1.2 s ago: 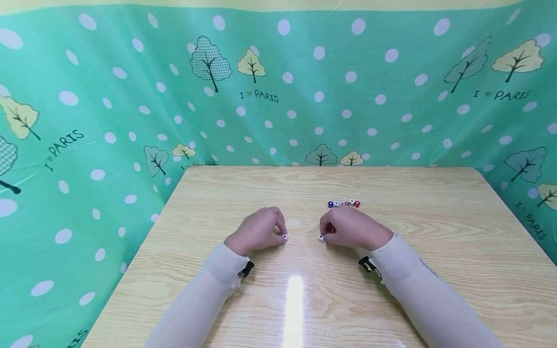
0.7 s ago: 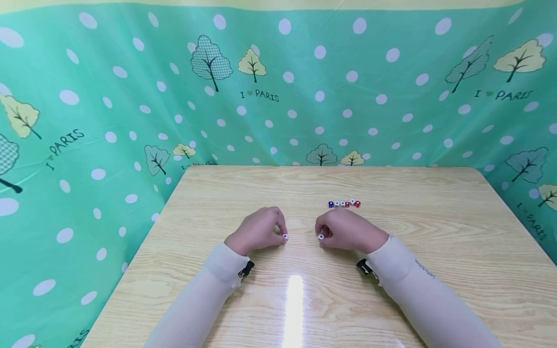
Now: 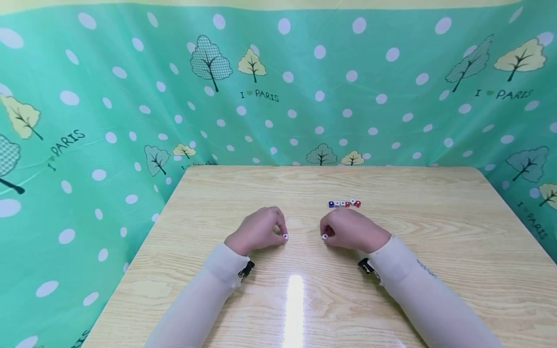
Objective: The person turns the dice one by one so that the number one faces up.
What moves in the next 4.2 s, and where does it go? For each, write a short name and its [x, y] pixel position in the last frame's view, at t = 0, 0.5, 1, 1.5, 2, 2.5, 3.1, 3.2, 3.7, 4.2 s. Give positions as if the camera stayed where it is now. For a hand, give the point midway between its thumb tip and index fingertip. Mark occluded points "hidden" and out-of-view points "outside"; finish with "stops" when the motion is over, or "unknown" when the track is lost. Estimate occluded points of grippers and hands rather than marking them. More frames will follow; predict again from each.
small white die: [285, 237] [295, 226] [317, 207] [326, 203] [327, 204] hidden hidden hidden hidden hidden
small white die: [325, 237] [329, 241] [329, 241] [329, 242] [329, 241] [309, 230] [322, 201] [322, 201] [321, 202] hidden
left hand: [282, 242] [292, 229] [315, 211] [324, 208] [314, 208] [277, 218] [268, 227] stops
right hand: [323, 243] [327, 247] [327, 248] [327, 248] [327, 247] [306, 235] [318, 210] stops

